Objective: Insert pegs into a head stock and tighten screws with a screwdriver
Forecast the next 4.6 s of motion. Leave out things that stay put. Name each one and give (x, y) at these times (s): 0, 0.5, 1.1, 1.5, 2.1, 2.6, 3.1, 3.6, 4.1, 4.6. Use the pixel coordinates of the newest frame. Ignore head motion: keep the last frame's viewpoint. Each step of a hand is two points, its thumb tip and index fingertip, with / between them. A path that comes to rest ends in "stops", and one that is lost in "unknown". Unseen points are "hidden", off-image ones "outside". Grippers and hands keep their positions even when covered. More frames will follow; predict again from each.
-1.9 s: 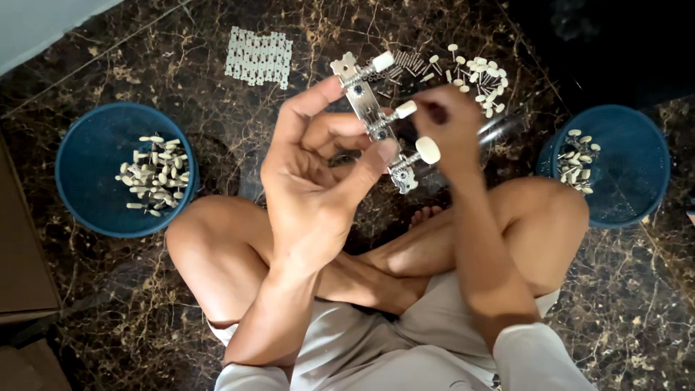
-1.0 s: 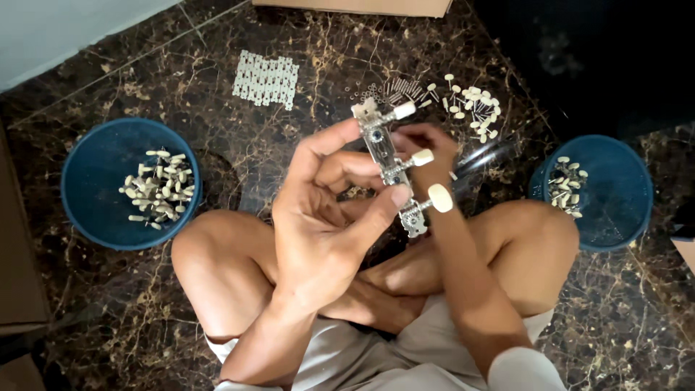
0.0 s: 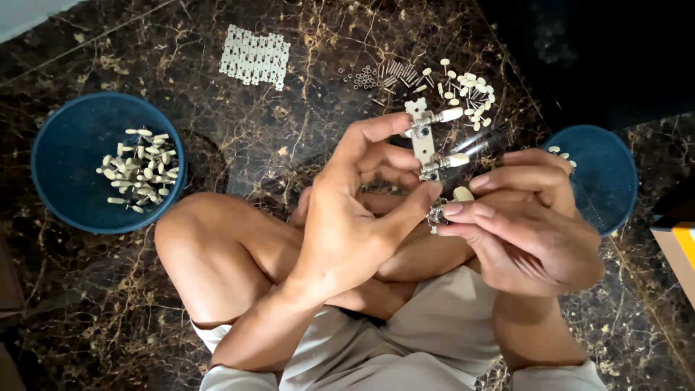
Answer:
black-handled screwdriver: hidden hidden hidden hidden hidden hidden (626, 188) (570, 227) (544, 239) (516, 228)
right hand: (446, 218)/(470, 210) (429, 223)/(436, 219) (437, 219)/(453, 213) (441, 228)/(446, 215) (521, 115)/(520, 116) (412, 147)/(412, 140) (665, 212)/(672, 153) (580, 239)/(595, 205) (534, 256)/(584, 226) (537, 247)/(556, 193)

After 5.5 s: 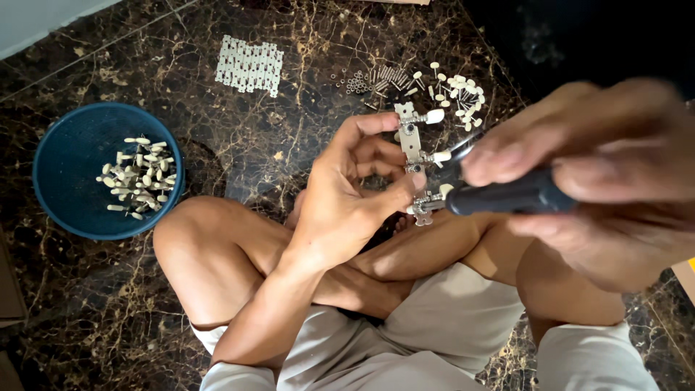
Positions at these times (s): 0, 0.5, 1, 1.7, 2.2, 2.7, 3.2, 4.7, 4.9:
three-peg guitar tuner assembly: (414, 163) (410, 160) (410, 160) (408, 157) (407, 156) (406, 155) (406, 156) (380, 148) (369, 150)
black-handled screwdriver: (494, 199) (491, 202) (490, 207) (487, 201) (484, 201) (489, 205) (489, 204) (421, 226) (414, 226)
left hand: (419, 182)/(396, 122) (416, 179)/(393, 121) (416, 177)/(393, 119) (415, 173)/(391, 118) (413, 172)/(388, 117) (412, 172)/(388, 116) (411, 172)/(388, 117) (398, 160)/(379, 107) (351, 132)/(370, 96)
right hand: (508, 226)/(574, 179) (556, 237)/(583, 190) (554, 214)/(503, 180) (546, 250)/(575, 197) (504, 214)/(568, 200) (501, 239)/(561, 209) (504, 236)/(575, 207) (418, 246)/(412, 224) (414, 240)/(405, 222)

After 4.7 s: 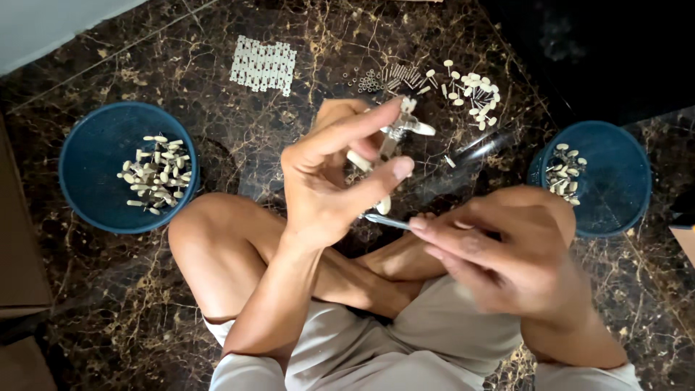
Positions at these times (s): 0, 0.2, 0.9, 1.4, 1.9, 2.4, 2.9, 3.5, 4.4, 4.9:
three-peg guitar tuner assembly: (388, 150) (376, 152) (371, 146) (380, 147) (381, 148) (386, 151) (395, 165) (376, 145) (378, 141) (377, 139)
black-handled screwdriver: (429, 229) (422, 229) (417, 216) (420, 221) (423, 218) (424, 218) (439, 235) (424, 218) (424, 195) (434, 198)
left hand: (407, 162)/(387, 109) (358, 134)/(377, 99) (367, 131)/(376, 91) (378, 135)/(381, 103) (378, 134)/(381, 104) (384, 135)/(390, 108) (394, 147)/(403, 126) (370, 129)/(373, 102) (373, 123)/(378, 97) (345, 109)/(374, 95)
right hand: (425, 248)/(419, 227) (422, 242)/(412, 225) (422, 228)/(399, 210) (394, 258)/(384, 208) (432, 228)/(385, 210) (418, 233)/(383, 214) (412, 251)/(381, 215) (386, 286)/(370, 208) (419, 226)/(374, 187) (389, 202)/(407, 163)

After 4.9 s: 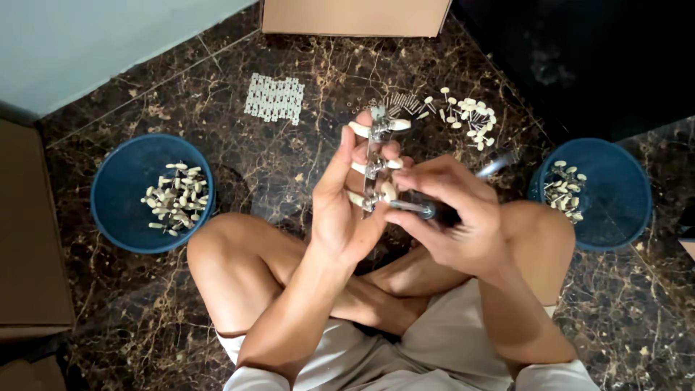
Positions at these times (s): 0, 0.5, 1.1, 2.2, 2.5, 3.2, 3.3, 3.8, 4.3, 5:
three-peg guitar tuner assembly: (375, 159) (377, 183) (387, 201) (386, 198) (389, 203) (387, 201) (388, 201) (168, 159) (175, 189) hidden
black-handled screwdriver: (428, 210) (422, 241) (446, 263) (442, 254) (444, 245) (440, 252) (449, 247) (479, 204) (495, 208) (452, 189)
left hand: (346, 133)/(371, 121) (378, 139)/(396, 127) (392, 159)/(420, 153) (380, 151)/(421, 147) (385, 164)/(429, 158) (385, 160)/(424, 154) (386, 156)/(422, 152) (171, 153)/(159, 140) (175, 178)/(166, 176) (227, 131)/(228, 128)
right hand: (388, 215)/(401, 178) (394, 223)/(397, 205) (410, 238)/(412, 225) (407, 234)/(406, 224) (410, 240)/(409, 248) (406, 241)/(405, 226) (411, 236)/(413, 220) (458, 197)/(463, 212) (474, 197)/(471, 201) (439, 189)/(440, 184)

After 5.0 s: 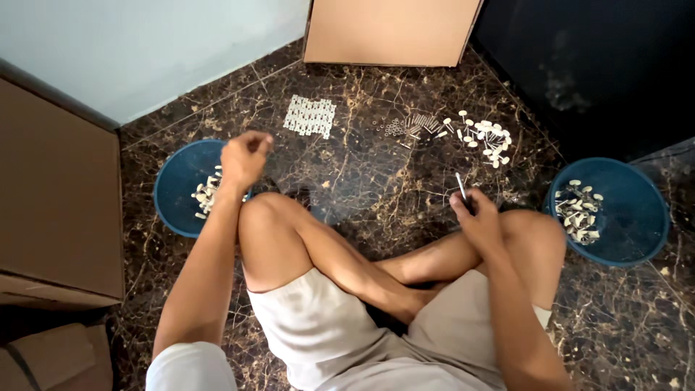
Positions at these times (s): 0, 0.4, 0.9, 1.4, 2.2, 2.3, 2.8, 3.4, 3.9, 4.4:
black-handled screwdriver: (466, 199) (437, 202) (435, 210) (433, 210) (432, 207) (432, 207) (433, 205) (434, 202) (438, 209) (438, 209)
metal tuner base plate: hidden hidden hidden hidden (352, 150) (353, 147) (354, 149) (341, 151) (360, 171) (373, 168)
left hand: (270, 139)/(271, 138) (310, 135)/(309, 134) (337, 134)/(329, 133) (334, 144)/(332, 149) (346, 160)/(345, 163) (346, 159)/(345, 163) (345, 159)/(345, 156) (345, 167)/(347, 163) (364, 172)/(365, 169) (376, 171)/(374, 164)
right hand: (454, 199)/(455, 196) (428, 204)/(428, 201) (426, 219)/(427, 216) (425, 220)/(430, 214) (424, 218)/(431, 213) (426, 217)/(432, 212) (426, 215)/(431, 210) (430, 197)/(437, 194) (510, 155)/(512, 151) (494, 157)/(502, 153)

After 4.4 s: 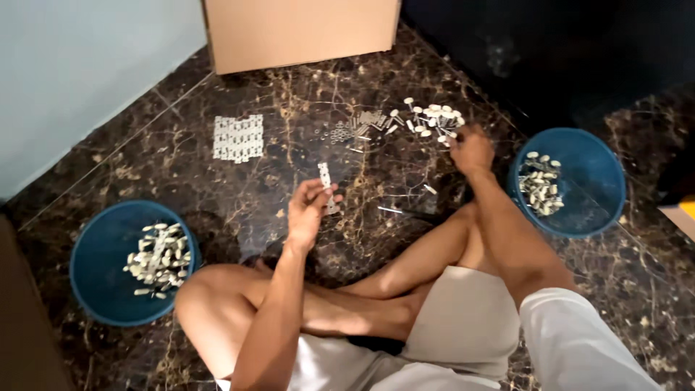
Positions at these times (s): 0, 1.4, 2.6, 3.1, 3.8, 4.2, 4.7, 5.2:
metal tuner base plate: (327, 188) (381, 297) (387, 297) (387, 308) (393, 331) (404, 327) (334, 243) (363, 261)
cream-knobbed tuning peg: (452, 137) (395, 307) (399, 304) (400, 314) hidden hidden hidden hidden
left hand: (330, 190)/(327, 182) (371, 323)/(374, 305) (373, 320)/(372, 315) (373, 334)/(371, 326) (379, 363)/(382, 344) (392, 363)/(390, 356) (323, 257)/(336, 264) (360, 272)/(362, 280)
right hand: (449, 139)/(456, 133) (393, 308)/(404, 297) (397, 310)/(404, 293) (393, 329)/(402, 300) (396, 341)/(395, 299) (406, 340)/(398, 294) (379, 232)/(378, 238) (449, 157)/(456, 158)

